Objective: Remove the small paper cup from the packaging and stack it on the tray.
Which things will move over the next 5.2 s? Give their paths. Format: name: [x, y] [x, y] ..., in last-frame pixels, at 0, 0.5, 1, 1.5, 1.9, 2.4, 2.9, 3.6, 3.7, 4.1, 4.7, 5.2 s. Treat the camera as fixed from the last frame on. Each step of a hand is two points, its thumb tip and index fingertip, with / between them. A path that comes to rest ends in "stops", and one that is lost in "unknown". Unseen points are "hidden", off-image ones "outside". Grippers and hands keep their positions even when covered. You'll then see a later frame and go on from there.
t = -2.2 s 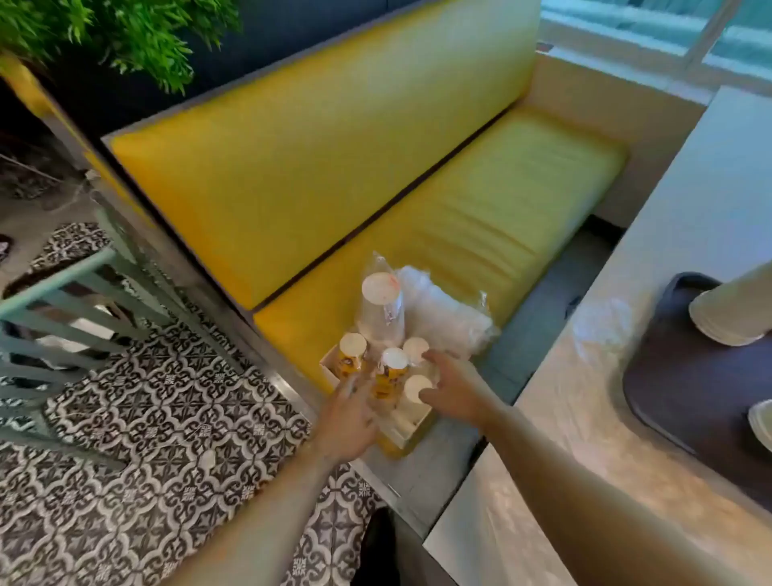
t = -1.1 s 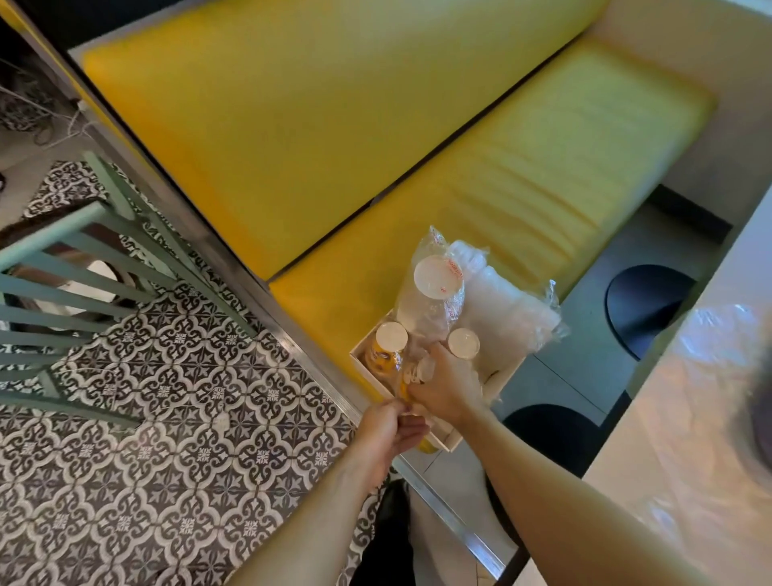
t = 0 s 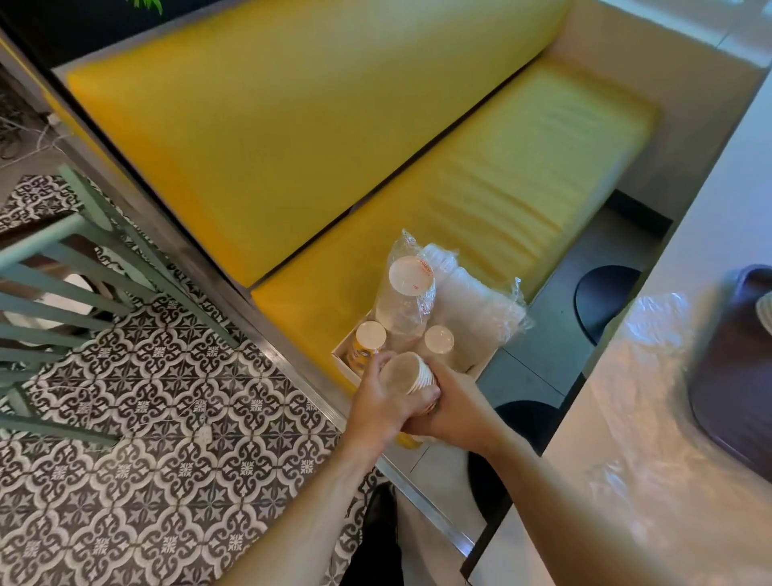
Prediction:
stack of yellow printed paper cups: [408, 382] [439, 366] [542, 402] [555, 398] [641, 442] [674, 474] [687, 483] [693, 448] [692, 446] [730, 484] outside outside
clear plastic cup sleeve: [408, 384] [440, 379] [539, 403] [586, 419] [652, 442] [723, 467] [744, 483] [717, 431] [717, 429] [753, 457] outside outside
left hand: [445, 388]/[407, 350] [470, 390]/[444, 335] [561, 448]/[555, 373] [578, 431]/[552, 364] [631, 478]/[651, 398] [668, 517]/[685, 426] [682, 530]/[684, 438] [715, 500]/[679, 387] [718, 500]/[676, 381] outside/[719, 407] outside outside
right hand: [398, 427]/[399, 365] [439, 426]/[437, 342] [544, 470]/[528, 442] [708, 486]/[638, 453] [650, 447]/[647, 406] outside [738, 369]/[704, 366] outside [770, 455]/[748, 455] outside/[761, 408] outside outside

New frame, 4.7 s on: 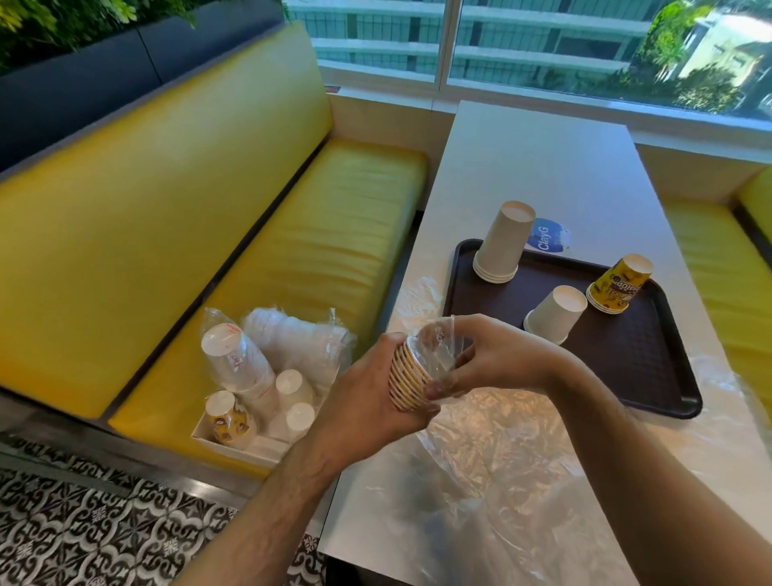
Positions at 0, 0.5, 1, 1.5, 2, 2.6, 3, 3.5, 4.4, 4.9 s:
stack of yellow printed paper cups: [409, 381] [471, 378] [536, 379] [534, 362] [557, 367] [570, 345] [572, 339] [572, 349] [574, 363] [575, 371]
clear plastic cup sleeve: [426, 359] [486, 360] [558, 358] [549, 333] [563, 332] [580, 308] [589, 305] [590, 322] [594, 350] [592, 354]
short stack of yellow paper cups: [619, 284] [619, 284] [619, 284] [619, 284] [619, 284] [619, 284] [614, 312] [619, 343] hidden hidden
yellow printed paper cup: hidden hidden [618, 352] [657, 330] [674, 331] [677, 245] [646, 290] [655, 320] [739, 322] [739, 322]
left hand: [442, 411]/[414, 338] [500, 413]/[473, 344] [570, 412]/[543, 338] [582, 363]/[541, 299] [604, 334]/[551, 304] [621, 344]/[553, 301] [613, 339]/[564, 301] [609, 360]/[566, 299] [609, 393]/[572, 319] [610, 401]/[577, 320]
right hand: [428, 391]/[415, 355] [489, 394]/[468, 339] [583, 372]/[560, 328] [647, 372]/[635, 305] [621, 367]/[629, 321] [633, 266]/[670, 244] [607, 312]/[636, 292] [610, 338]/[657, 304] [626, 355]/[609, 350] [632, 364]/[633, 301]

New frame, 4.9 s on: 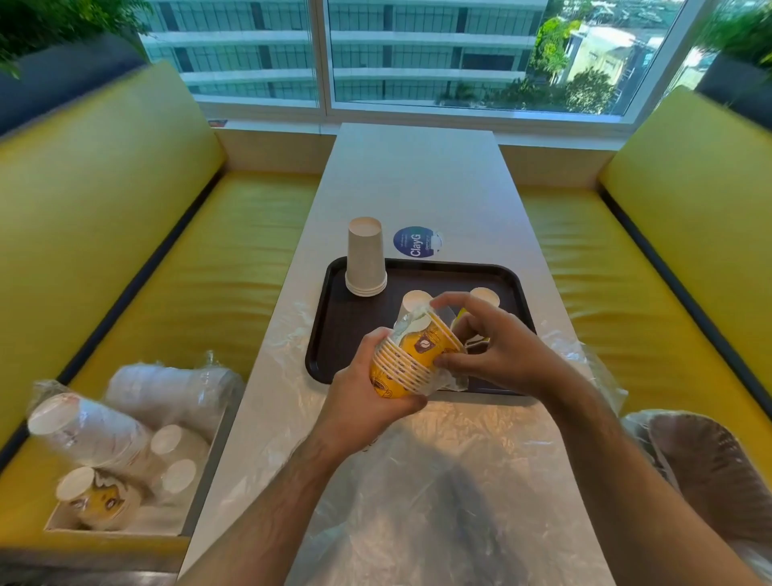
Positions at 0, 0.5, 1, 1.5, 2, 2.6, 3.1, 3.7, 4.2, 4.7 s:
stack of yellow printed paper cups: [396, 376] [386, 377] [393, 359] [384, 356] [391, 354] [406, 356] [409, 358] [406, 351] [403, 345] [395, 351]
clear plastic cup sleeve: [409, 356] [398, 355] [407, 327] [399, 326] [410, 331] [424, 335] [429, 332] [420, 326] [416, 315] [411, 318]
yellow printed paper cup: [426, 343] [443, 326] [478, 292] [483, 290] [479, 311] [483, 294] [483, 294] [483, 294] [483, 294] hidden
yellow printed paper cup: hidden hidden hidden hidden hidden hidden [436, 302] [468, 294] [490, 273] [489, 290]
left hand: [428, 398]/[393, 326] [420, 386]/[384, 322] [424, 377]/[388, 316] [414, 374]/[377, 312] [418, 378]/[388, 315] [433, 385]/[407, 319] [436, 381]/[410, 318] [436, 369]/[401, 307] [434, 362]/[399, 304] [428, 364]/[389, 311]
right hand: [437, 360]/[431, 301] [443, 360]/[450, 302] [462, 326]/[488, 283] [466, 316]/[486, 286] [462, 332]/[502, 292] [443, 357]/[428, 342] [457, 321]/[448, 316] [463, 332]/[466, 277] [473, 316]/[502, 271] [463, 311]/[499, 296]

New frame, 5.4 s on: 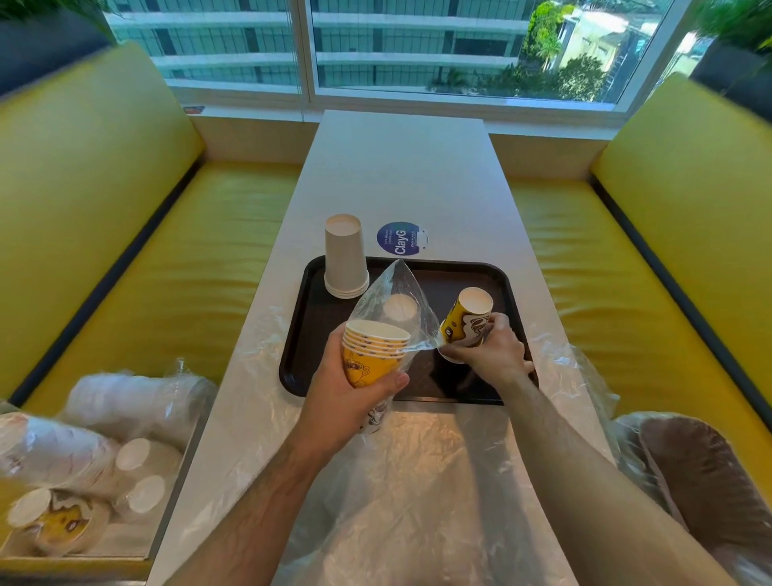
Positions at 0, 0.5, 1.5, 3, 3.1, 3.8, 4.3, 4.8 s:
stack of yellow printed paper cups: [372, 365] [385, 370] [357, 373] [360, 363] [361, 363] [367, 362] [378, 375] [373, 385]
clear plastic cup sleeve: [388, 329] [401, 341] [373, 350] [380, 334] [382, 334] [391, 333] [398, 350] [394, 356]
yellow printed paper cup: hidden hidden [397, 337] [469, 297] [470, 297] [463, 304] stops
left hand: [404, 376]/[364, 322] [415, 388]/[384, 326] [389, 390]/[349, 326] [395, 380]/[359, 323] [395, 379]/[360, 322] [399, 373]/[368, 322] [413, 397]/[374, 330] [407, 401]/[367, 338]
right hand: [440, 343]/[481, 318] [424, 342]/[409, 337] [437, 333]/[420, 297] [458, 332]/[487, 294] [459, 334]/[485, 297] [488, 314]/[504, 283] [408, 366]/[399, 357] [424, 327]/[419, 327]

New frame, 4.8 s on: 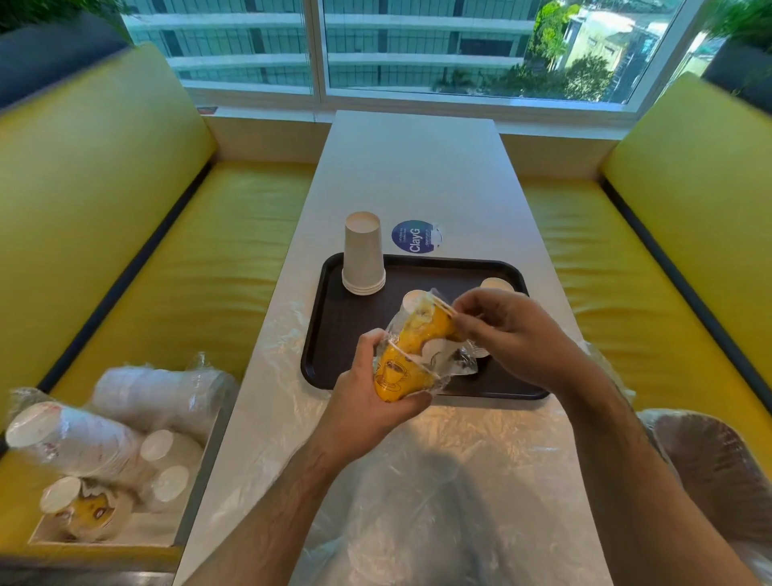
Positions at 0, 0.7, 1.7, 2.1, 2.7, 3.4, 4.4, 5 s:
stack of yellow printed paper cups: [399, 376] [403, 355] [392, 348] [393, 352] [403, 360] [420, 363] [506, 284] [490, 311]
clear plastic cup sleeve: [420, 348] [419, 331] [409, 319] [411, 326] [418, 350] [416, 354] [393, 352] [391, 353]
yellow printed paper cup: [426, 329] [454, 315] [491, 304] [490, 304] [491, 305] [491, 305] [491, 305] hidden
left hand: [433, 392]/[393, 331] [438, 370]/[395, 308] [423, 363]/[381, 306] [423, 374]/[385, 318] [431, 385]/[414, 342] [425, 389]/[407, 353] [366, 337]/[399, 362] [361, 339]/[399, 355]
right hand: [451, 319]/[446, 320] [456, 352]/[457, 292] [476, 342]/[500, 306] [477, 335]/[517, 296] [434, 349]/[424, 326] [434, 390]/[430, 338] [486, 306]/[509, 284] [492, 315]/[535, 280]

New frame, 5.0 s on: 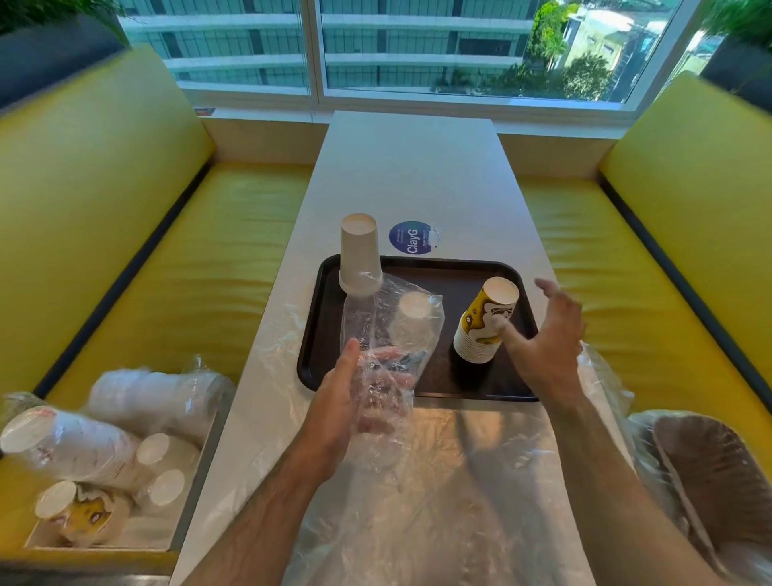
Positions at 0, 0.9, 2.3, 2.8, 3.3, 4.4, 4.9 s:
clear plastic cup sleeve: [386, 356] [405, 354] [393, 387] [379, 395] [418, 423] [521, 531] [511, 541]
left hand: [356, 342]/[395, 357] [392, 422]/[384, 353] [354, 492]/[363, 365] [361, 474]/[347, 352] [379, 523]/[378, 391] [497, 487]/[483, 437] [469, 462]/[463, 428]
right hand: [488, 317]/[531, 281] [446, 337]/[465, 299] [461, 302]/[440, 300] [433, 395]/[423, 341] [467, 491]/[466, 374] [533, 532]/[535, 468] [536, 518]/[524, 470]

